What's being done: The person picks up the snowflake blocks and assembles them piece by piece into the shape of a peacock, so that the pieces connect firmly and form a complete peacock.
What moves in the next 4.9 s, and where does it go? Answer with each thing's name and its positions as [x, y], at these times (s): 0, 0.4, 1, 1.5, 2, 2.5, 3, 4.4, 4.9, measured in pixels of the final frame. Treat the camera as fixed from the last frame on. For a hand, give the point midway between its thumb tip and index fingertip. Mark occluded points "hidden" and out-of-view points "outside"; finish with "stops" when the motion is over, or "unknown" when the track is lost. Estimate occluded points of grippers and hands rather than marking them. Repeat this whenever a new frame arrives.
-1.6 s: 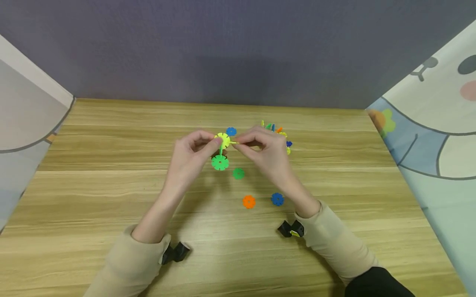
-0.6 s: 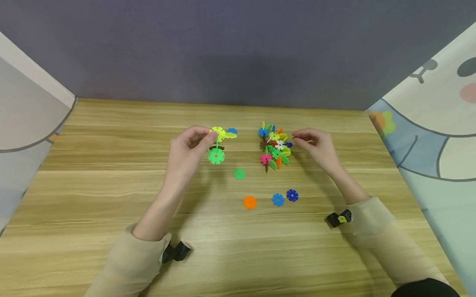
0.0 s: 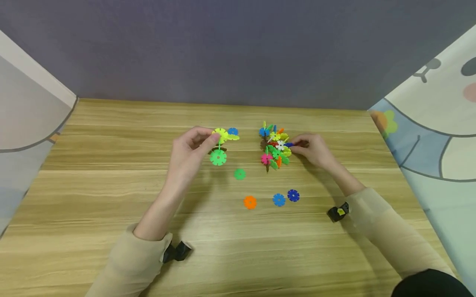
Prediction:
multicolored snowflake block peacock: [276, 148] [277, 148] [276, 146] [277, 146] [274, 145] [272, 144] [268, 139] [264, 139] [264, 140]
yellow and green snowflake block cluster: [219, 146] [223, 146] [225, 147] [226, 147] [226, 147] [225, 147] [228, 148] [232, 146] [233, 147]
yellow snowflake block: [232, 137] [235, 137] [237, 138] [239, 138] [239, 139] [239, 139] [240, 142] [243, 139] [245, 140]
left hand: [217, 135] [219, 136] [222, 136] [223, 136] [223, 136] [222, 137] [226, 139] [232, 137] [236, 141]
right hand: [292, 147] [291, 144] [290, 136] [285, 132] [281, 128] [280, 128] [278, 120] [273, 115] [271, 132]

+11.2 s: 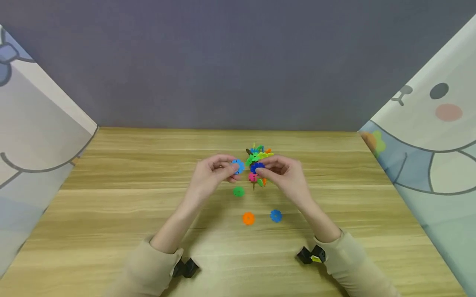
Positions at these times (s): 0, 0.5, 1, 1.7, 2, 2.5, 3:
dark blue snowflake block: [257, 167] [254, 171] [252, 173] [246, 169] [243, 167] stops
right hand: [258, 170] [253, 174] [251, 176] [251, 177] [261, 199] [275, 222] [278, 220]

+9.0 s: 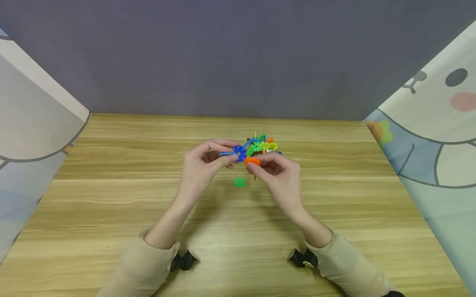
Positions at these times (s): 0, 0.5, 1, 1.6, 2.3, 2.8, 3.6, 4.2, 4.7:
light blue snowflake block: [226, 154] [230, 157] [232, 160] [229, 152] [215, 144] [214, 142] [186, 128] [196, 134] [204, 139]
dark blue snowflake block: [239, 153] [242, 156] [244, 158] [240, 151] [224, 150] [223, 147] [195, 134] [202, 142] [209, 148]
light blue snowflake block: [247, 145] [250, 149] [250, 150] [249, 143] [232, 158] [231, 156] [201, 144] [207, 151] [212, 158]
orange snowflake block: [252, 162] [253, 163] [253, 164] [248, 160] [233, 147] [232, 143] [203, 133] [212, 142] [217, 149]
left hand: [234, 155] [237, 159] [240, 162] [231, 148] [213, 138] [213, 137] [182, 121] [193, 127] [202, 132]
right hand: [249, 165] [249, 167] [250, 168] [247, 165] [240, 171] [238, 186] [238, 186] [238, 187] [238, 192]

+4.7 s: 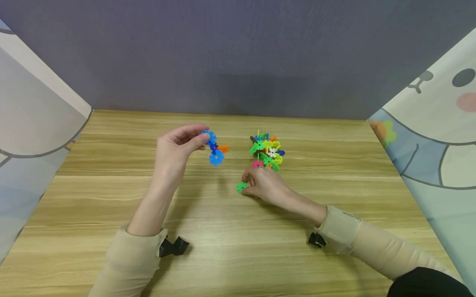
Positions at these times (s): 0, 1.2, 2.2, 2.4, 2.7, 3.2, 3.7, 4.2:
multicolored snowflake block peacock: [266, 153] [266, 153] [266, 153] [266, 153] [266, 153] [273, 161] stops
light blue snowflake block: [209, 138] [232, 155] [244, 172] [255, 169] [294, 159] [307, 162] hidden hidden
dark blue snowflake block: [213, 147] [231, 166] [242, 178] [256, 176] [294, 167] [305, 167] [298, 166] [297, 166]
light blue snowflake block: [216, 158] [231, 174] [237, 185] [251, 184] [290, 173] [299, 169] [292, 168] [292, 169]
orange snowflake block: [223, 149] [234, 181] [246, 190] [260, 190] [299, 177] [311, 176] [304, 171] [303, 170]
green snowflake block: [242, 187] [246, 152] [256, 169] [269, 166] [305, 156] [314, 156] [302, 152] [300, 151]
left hand: [206, 131] [233, 149] [246, 161] [249, 163] [259, 144] [279, 149] [275, 149] [274, 147]
right hand: [242, 191] [247, 155] [250, 173] [264, 171] [302, 159] [309, 158] [299, 157] [298, 157]

